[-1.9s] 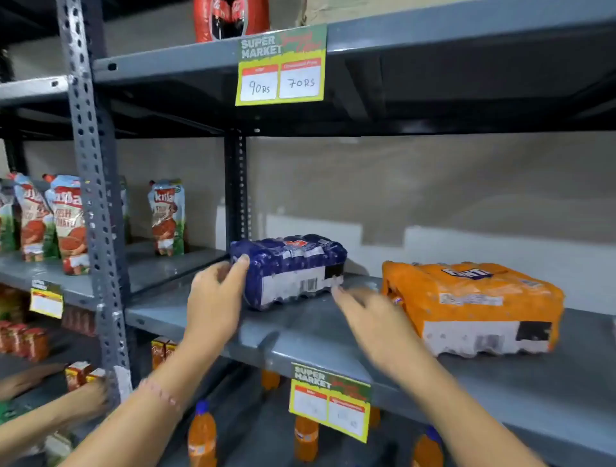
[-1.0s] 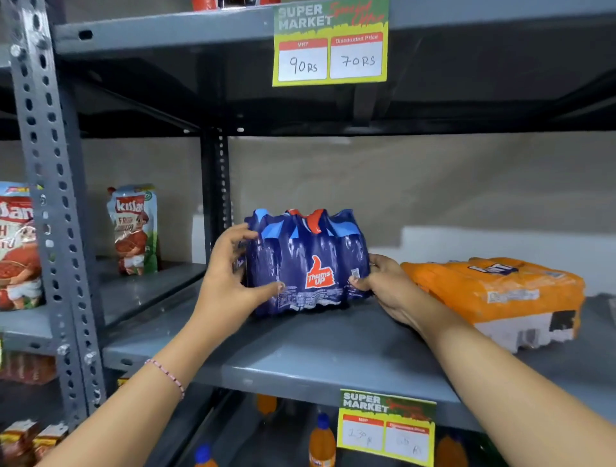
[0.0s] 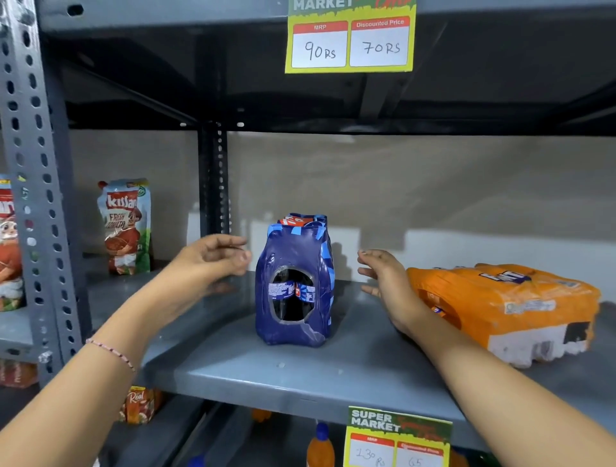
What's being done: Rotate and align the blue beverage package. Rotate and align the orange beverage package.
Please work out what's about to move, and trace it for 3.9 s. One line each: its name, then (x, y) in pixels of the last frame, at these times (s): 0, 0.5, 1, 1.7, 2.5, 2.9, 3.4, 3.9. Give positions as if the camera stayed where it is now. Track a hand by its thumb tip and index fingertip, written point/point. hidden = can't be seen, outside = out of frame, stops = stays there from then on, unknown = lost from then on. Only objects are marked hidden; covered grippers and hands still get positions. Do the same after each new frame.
blue Thums Up bottle pack: (295, 279) (285, 265) (291, 267) (306, 294) (263, 294) stops
orange Fanta bottle pack: (508, 310) (508, 310) (508, 310) (508, 310) (506, 314) (484, 284) (502, 287) (474, 284)
left hand: (256, 272)/(247, 245) (216, 270)/(226, 269) (252, 262)/(245, 259) (246, 291)/(239, 278) (508, 279)/(466, 300) (473, 322)/(437, 285) (558, 289)/(488, 282) (426, 286)/(429, 290)
right hand: (361, 253)/(358, 256) (351, 251)/(348, 259) (321, 288)/(341, 264) (347, 331)/(370, 290) (522, 265)/(529, 289) (541, 283)/(531, 285) outside/(605, 296) (571, 267)/(563, 278)

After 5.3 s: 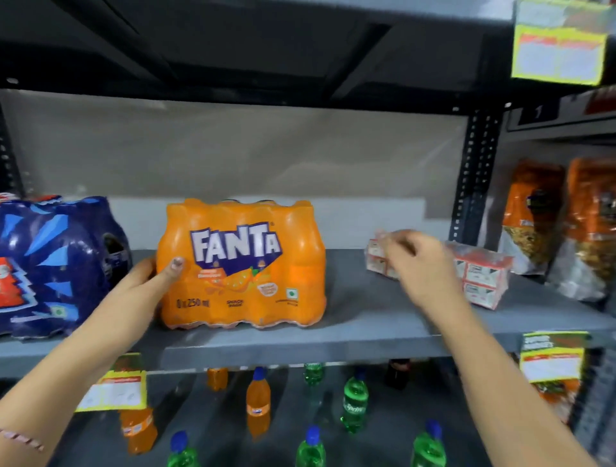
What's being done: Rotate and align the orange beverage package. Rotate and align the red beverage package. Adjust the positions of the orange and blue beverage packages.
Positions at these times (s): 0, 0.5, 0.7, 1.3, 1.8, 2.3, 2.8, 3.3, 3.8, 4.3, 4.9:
red Maaza carton pack: (452, 271) (432, 270) (420, 258) (410, 262) (383, 256) (394, 255) (390, 240) (421, 273) (445, 283) (494, 281) (504, 278)
right hand: (377, 232)/(376, 251) (448, 230)/(473, 250) (438, 240)/(471, 240) (463, 253)/(465, 232) (417, 309)/(400, 274) (442, 280)/(441, 243) (443, 216)/(439, 221) (490, 238)/(483, 239) (532, 247)/(506, 243) (582, 247)/(555, 239) (297, 308)/(321, 275)

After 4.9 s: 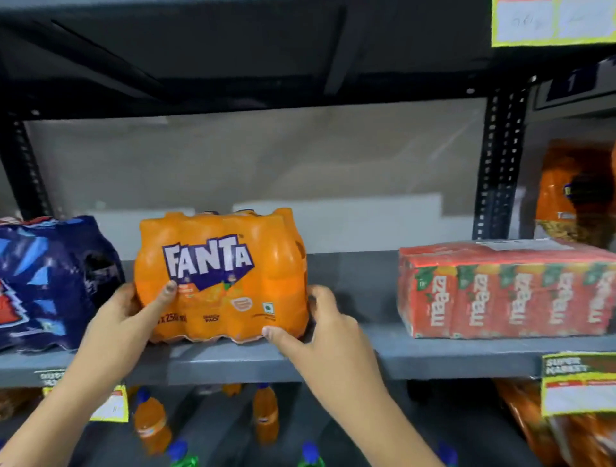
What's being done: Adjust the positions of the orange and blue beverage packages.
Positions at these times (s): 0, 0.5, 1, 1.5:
blue Thums Up bottle pack: (48, 283) (48, 283) outside (67, 286)
orange Fanta bottle pack: (223, 276) (295, 276) (312, 276) (312, 276)
left hand: (175, 281)/(167, 284) (246, 293)/(232, 277) outside outside/(33, 284)
right hand: (261, 326)/(296, 288) (337, 326)/(372, 290) (45, 349)/(89, 303) (117, 336)/(159, 300)

